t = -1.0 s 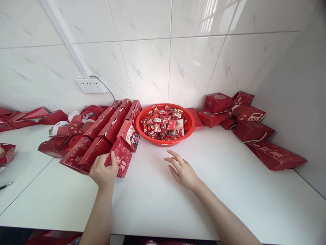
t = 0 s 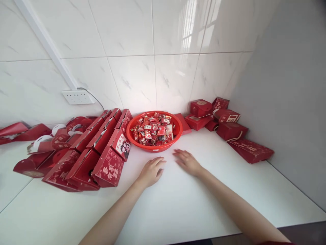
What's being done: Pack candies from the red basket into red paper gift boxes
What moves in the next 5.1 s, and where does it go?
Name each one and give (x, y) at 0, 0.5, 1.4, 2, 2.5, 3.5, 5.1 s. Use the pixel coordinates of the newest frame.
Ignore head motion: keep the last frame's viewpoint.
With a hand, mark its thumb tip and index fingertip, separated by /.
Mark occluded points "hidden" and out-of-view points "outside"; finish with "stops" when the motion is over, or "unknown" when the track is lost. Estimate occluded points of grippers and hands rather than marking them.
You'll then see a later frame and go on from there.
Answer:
red gift box with handle slot: (198, 122) (198, 122) (181, 112) (180, 169) (170, 170) (160, 169) (151, 169)
left hand: (163, 169)/(168, 163) (169, 166)/(170, 154) (169, 166)/(170, 155) (164, 150)/(173, 146) (165, 166)/(163, 171) (153, 159)/(161, 162) (142, 160)/(151, 157)
right hand: (178, 161)/(173, 155) (192, 138)/(195, 134) (195, 120)/(194, 119) (196, 150)/(189, 153) (172, 156)/(172, 160) (163, 158)/(162, 162) (164, 156)/(167, 162)

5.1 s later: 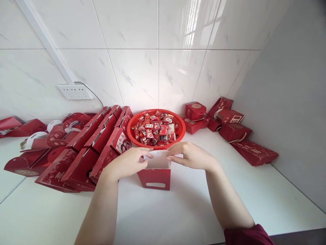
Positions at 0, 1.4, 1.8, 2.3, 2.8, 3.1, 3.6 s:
red gift box with handle slot: (155, 172) (157, 165) (158, 165) (157, 166) (155, 170) stops
red and cream packet with yellow clip: (171, 129) (170, 129) (171, 128) (166, 131) (159, 138) (153, 142) (157, 152)
left hand: (145, 161)/(154, 158) (150, 158)/(149, 167) (151, 158)/(153, 166) (151, 159)/(155, 165) (152, 141)/(153, 143) (146, 135)/(147, 138) (151, 144)/(148, 149)
right hand: (170, 158)/(172, 164) (169, 126)/(171, 119) (169, 126)/(169, 122) (172, 128)/(175, 122) (164, 143)/(164, 130) (165, 155)/(164, 157) (167, 147)/(160, 134)

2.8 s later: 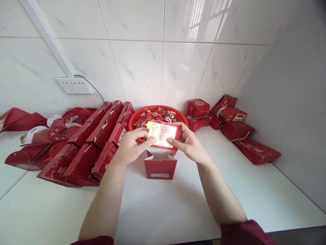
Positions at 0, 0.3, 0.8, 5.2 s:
red gift box with handle slot: (160, 165) (160, 165) (160, 165) (154, 162)
red and cream packet with yellow clip: (164, 135) (157, 139) (161, 149) hidden
left hand: (156, 138)/(157, 140) (151, 131)/(151, 135) (155, 141)/(152, 146) unknown
right hand: (169, 140)/(169, 126) (170, 153)/(169, 154) (172, 145)/(165, 131) (156, 164)/(160, 166)

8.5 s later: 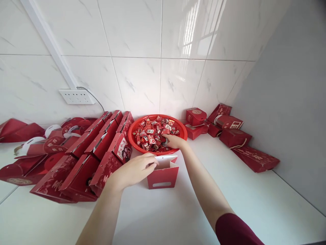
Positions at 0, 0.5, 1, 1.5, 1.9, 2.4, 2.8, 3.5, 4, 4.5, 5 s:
red gift box with handle slot: (163, 174) (162, 173) (163, 172) (163, 171) (163, 172) (163, 173) (163, 172) (167, 172) (171, 182) (165, 174) (166, 176)
small red and white wrapped candy: hidden hidden hidden hidden hidden hidden (164, 145) (189, 137) (190, 141) (176, 155) (169, 166)
left hand: (156, 164)/(160, 169) (155, 163)/(160, 168) (154, 163)/(160, 168) (155, 163)/(161, 167) (155, 163)/(160, 168) (155, 163)/(161, 167) (156, 162)/(163, 161) (162, 180)/(169, 168) (164, 194)/(169, 174) (163, 171)/(165, 163) (163, 173)/(165, 168)
right hand: (167, 146)/(161, 135) (169, 136)/(164, 130) (162, 147)/(159, 135) (163, 145)/(161, 134) (168, 133)/(165, 135) (166, 134)/(165, 136) (162, 151)/(162, 148) (188, 132)/(185, 129) (195, 137)/(194, 134) (170, 155)/(164, 155) (170, 162)/(165, 160)

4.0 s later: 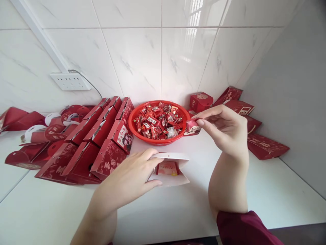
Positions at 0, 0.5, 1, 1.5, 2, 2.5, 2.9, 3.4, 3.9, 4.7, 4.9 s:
red gift box with handle slot: (170, 169) (164, 161) (165, 163) (167, 166) (160, 155) (161, 156) (159, 157) (159, 155) (160, 157) (165, 173) (164, 172)
small red and white wrapped candy: (192, 127) (176, 142) (168, 154) (165, 160) hidden hidden hidden hidden hidden hidden hidden
red candy bar with gold ends: (173, 111) (173, 111) (173, 111) (173, 111) (173, 111) (173, 111) (173, 111) (171, 108) (175, 109) (165, 138) (160, 140)
left hand: (163, 181)/(168, 162) (162, 159)/(165, 150) (162, 160)/(164, 155) (163, 176)/(164, 168) (156, 155)/(159, 155) (151, 148)/(160, 150) (150, 149)/(157, 150) (151, 149)/(158, 148) (152, 153)/(159, 148) (154, 186)/(168, 169) (154, 183)/(169, 165)
right hand: (198, 123)/(198, 119) (168, 143)/(162, 143) (169, 149)/(164, 148) (173, 156)/(173, 160) (172, 151)/(170, 158) (181, 125)/(177, 129) (175, 130)/(172, 133) (171, 114)/(170, 107) (175, 110)/(173, 109) (187, 144)/(185, 144) (186, 150)/(182, 151)

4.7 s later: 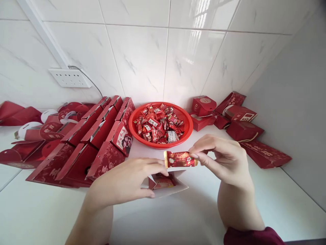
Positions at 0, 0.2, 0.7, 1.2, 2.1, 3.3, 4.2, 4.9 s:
red gift box with handle slot: (167, 182) (167, 182) (163, 177) (163, 176) (161, 173) (164, 170) (162, 172) (165, 172)
red candy bar with gold ends: (181, 159) (178, 165) (162, 177) (165, 178) hidden hidden hidden hidden
red candy packet with white label: hidden hidden hidden hidden hidden hidden (172, 119) (165, 137)
left hand: (156, 196)/(171, 179) (156, 194)/(172, 174) (155, 190)/(170, 169) (155, 188)/(167, 170) (153, 189)/(168, 162) (156, 169)/(169, 159) (154, 168)/(164, 160) (162, 143)/(162, 141)
right hand: (195, 154)/(193, 155) (193, 161)/(190, 164) (177, 177)/(171, 178) (177, 172)/(176, 176) (173, 175)/(168, 181) (194, 215)/(173, 212) (170, 119)/(171, 115) (164, 142)/(166, 130)

